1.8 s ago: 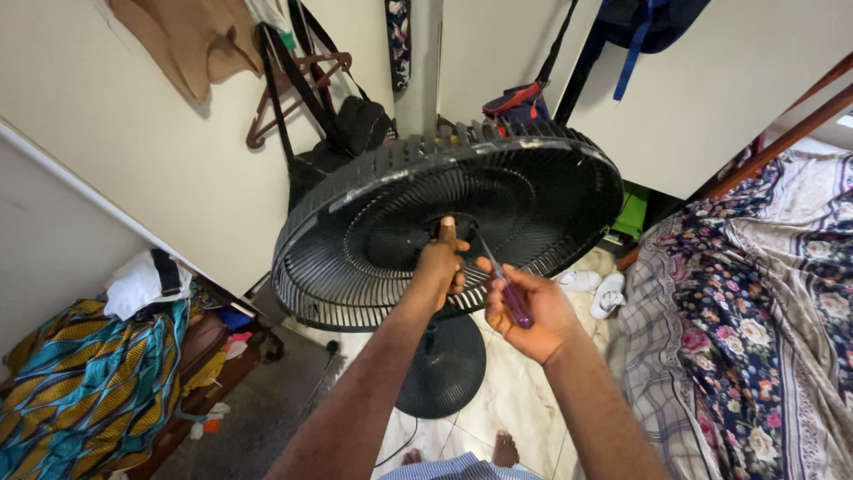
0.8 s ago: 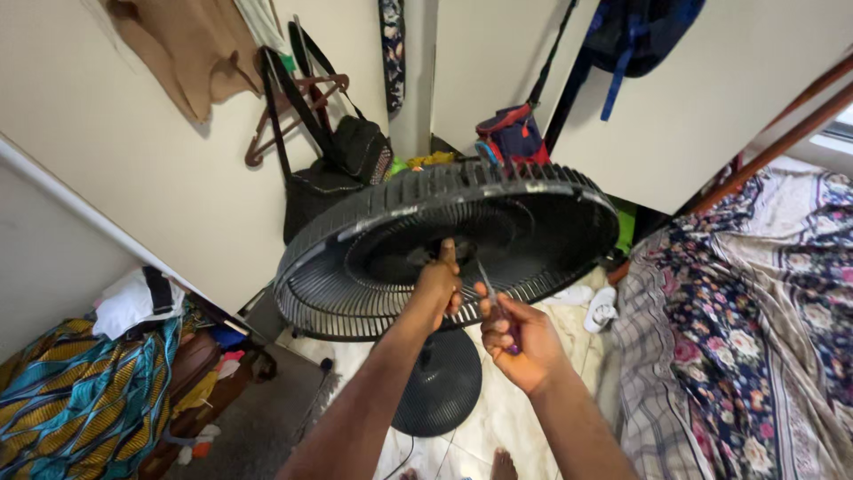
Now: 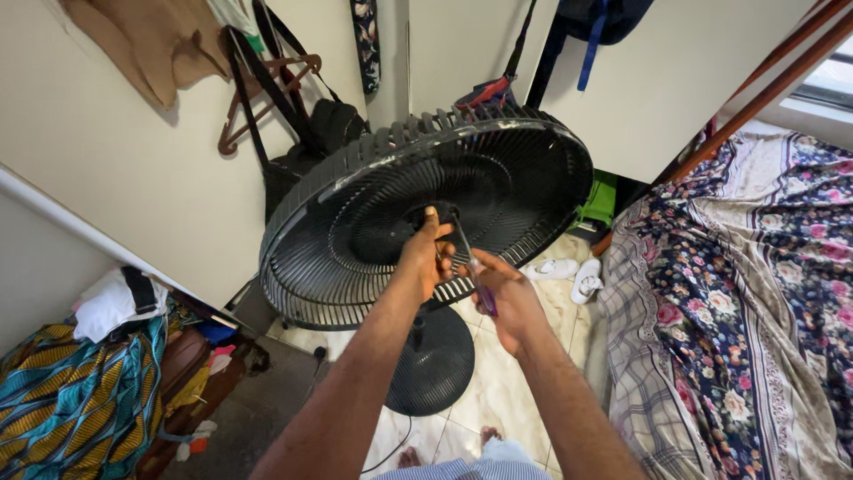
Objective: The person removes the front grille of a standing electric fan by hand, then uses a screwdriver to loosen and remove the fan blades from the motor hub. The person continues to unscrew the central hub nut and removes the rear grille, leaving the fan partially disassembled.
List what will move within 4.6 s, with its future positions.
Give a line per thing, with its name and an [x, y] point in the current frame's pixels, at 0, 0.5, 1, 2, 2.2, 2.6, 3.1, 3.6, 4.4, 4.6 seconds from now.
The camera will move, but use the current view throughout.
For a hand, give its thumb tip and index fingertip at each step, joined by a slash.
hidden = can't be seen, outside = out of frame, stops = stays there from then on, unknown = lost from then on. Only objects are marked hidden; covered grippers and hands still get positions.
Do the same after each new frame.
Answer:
purple-handled screwdriver: [476, 273] [473, 270] [478, 261] [485, 254] [485, 254] [483, 256] stops
left hand: [430, 211]/[453, 229] [443, 233]/[442, 242] [411, 256]/[430, 250] [467, 237]/[481, 232] [463, 232]/[475, 226] [464, 237]/[474, 231] stops
right hand: [479, 271]/[469, 257] [477, 282]/[473, 258] [489, 273]/[491, 256] [490, 266]/[498, 260] [508, 259]/[492, 263] [499, 268]/[492, 270] [509, 263]/[492, 271] [499, 272]/[496, 270] [501, 271]/[492, 270] [497, 275]/[500, 268]

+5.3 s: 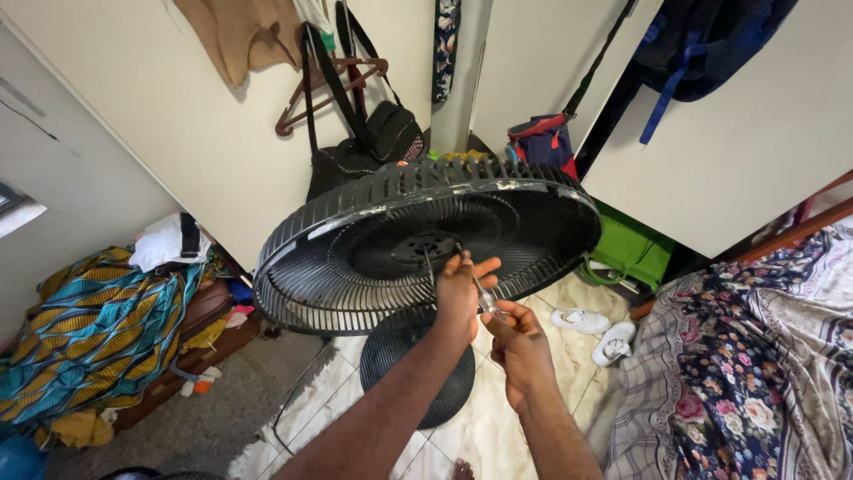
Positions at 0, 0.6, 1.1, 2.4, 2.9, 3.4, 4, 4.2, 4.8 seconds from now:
purple-handled screwdriver: [484, 300] [484, 301] [488, 300] [511, 305] [549, 284] [530, 293] [466, 328] [447, 323] [446, 323]
left hand: [466, 260]/[473, 251] [464, 259]/[465, 249] [458, 245]/[463, 245] [456, 256]/[461, 258] [456, 263]/[466, 257] [412, 287]/[413, 281] [425, 293]/[410, 270] [429, 291]/[409, 267] [439, 292]/[414, 269]
right hand: [487, 312]/[497, 303] [503, 314]/[493, 312] [508, 312]/[501, 310] [535, 316]/[525, 308] [562, 295]/[558, 286] [540, 302]/[539, 291] [471, 333]/[465, 323] [454, 335]/[449, 326] [450, 330]/[447, 320]

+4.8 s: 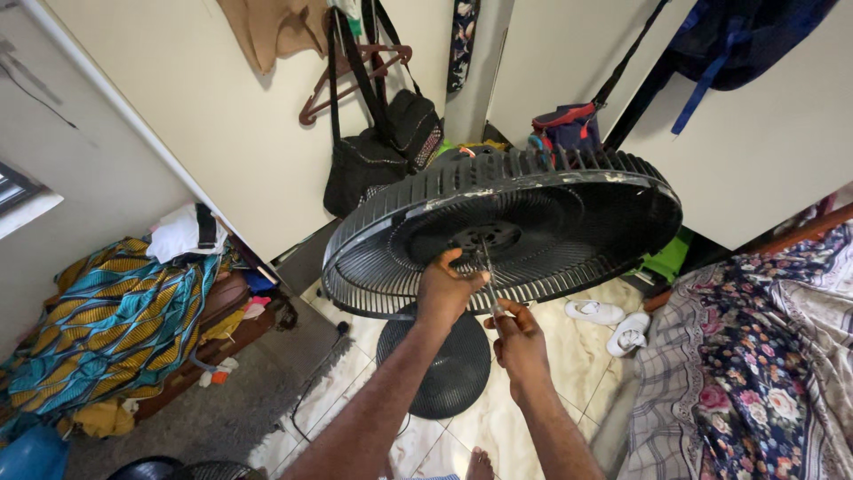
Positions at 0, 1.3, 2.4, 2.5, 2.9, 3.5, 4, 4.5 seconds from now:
left hand: [488, 275]/[459, 253] [488, 272]/[457, 251] [490, 267]/[499, 269] [496, 264]/[503, 279] [499, 264]/[499, 282] [509, 267]/[507, 282] [480, 274]/[486, 285] [481, 266]/[489, 274]

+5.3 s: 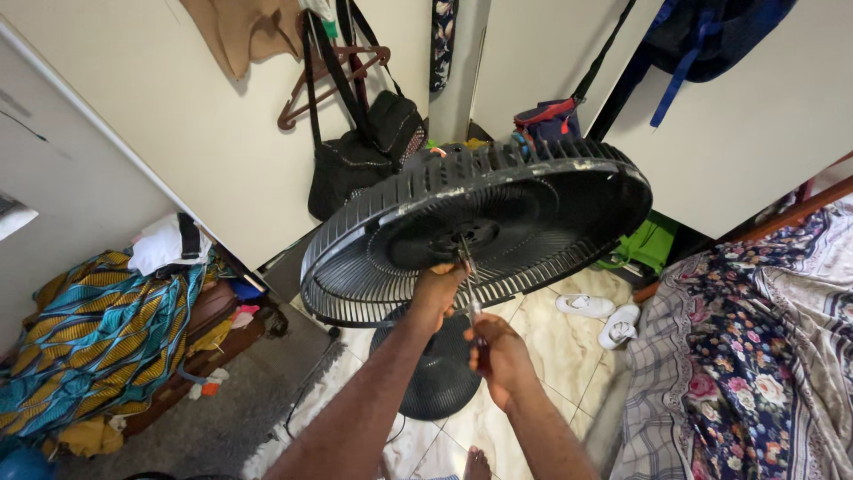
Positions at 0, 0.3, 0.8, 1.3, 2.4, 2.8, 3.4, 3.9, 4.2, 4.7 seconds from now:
left hand: [463, 269]/[468, 275] [462, 269]/[467, 276] [466, 270]/[467, 274] [463, 267]/[462, 276] [462, 263]/[463, 268] [462, 263]/[462, 270] [456, 259]/[456, 267] [450, 252]/[452, 264] [450, 255]/[453, 262] [448, 260]/[451, 269]
right hand: [481, 321]/[474, 319] [482, 320]/[464, 319] [478, 323]/[478, 315] [492, 313]/[471, 321] [489, 313]/[465, 315] [485, 315]/[463, 313] [482, 312]/[476, 311] [479, 313]/[476, 305] [476, 315]/[483, 304] [493, 316]/[483, 318]

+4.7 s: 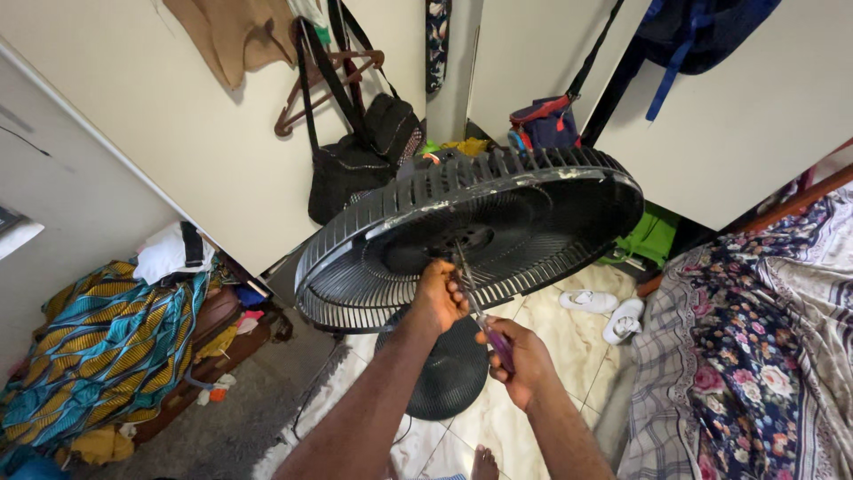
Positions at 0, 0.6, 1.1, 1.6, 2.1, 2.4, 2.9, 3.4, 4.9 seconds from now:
purple-handled screwdriver: [480, 317] [479, 324] [458, 326] [464, 309] [454, 303] [456, 300] [454, 302] [449, 308] [480, 311]
black standing fan with rear grille: [461, 240] [456, 247] [445, 259] [457, 245] [472, 243] [472, 243] [471, 241] [475, 239] [511, 239]
left hand: [451, 264]/[455, 274] [428, 273]/[439, 282] [408, 292]/[423, 278] [397, 256]/[420, 272] [413, 247]/[437, 268] [413, 246]/[436, 268] [413, 244]/[436, 267] [431, 261]/[441, 270] [474, 261]/[471, 275]
right hand: [497, 322]/[487, 324] [499, 327]/[477, 335] [471, 325]/[451, 328] [478, 312]/[462, 306] [463, 310]/[454, 308] [461, 308]/[452, 308] [463, 307]/[452, 305] [459, 306]/[446, 310] [480, 305]/[481, 296]

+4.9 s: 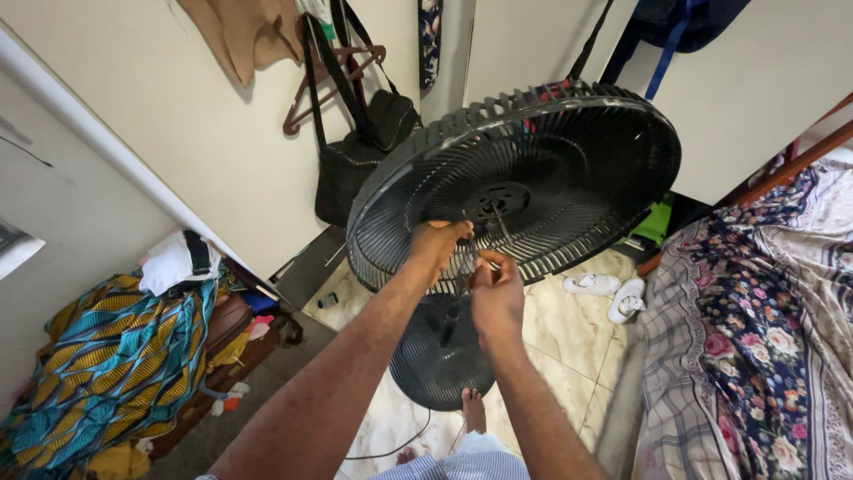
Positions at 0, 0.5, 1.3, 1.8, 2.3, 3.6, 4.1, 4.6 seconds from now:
purple-handled screwdriver: [478, 264] [475, 265] [460, 268] [458, 271] [453, 271] stops
black standing fan with rear grille: [501, 199] [491, 204] [485, 206] stops
left hand: [468, 223]/[466, 238] [464, 226]/[466, 240] [454, 233]/[456, 250] [452, 232]/[456, 247] [452, 230]/[459, 245] [448, 227]/[453, 236] stops
right hand: [478, 258]/[478, 250] [497, 266]/[470, 273] [454, 283]/[461, 277] [450, 281]/[455, 274] [460, 277]/[448, 288] [464, 280]/[442, 287] [474, 284]/[449, 290] [464, 282]/[447, 286]

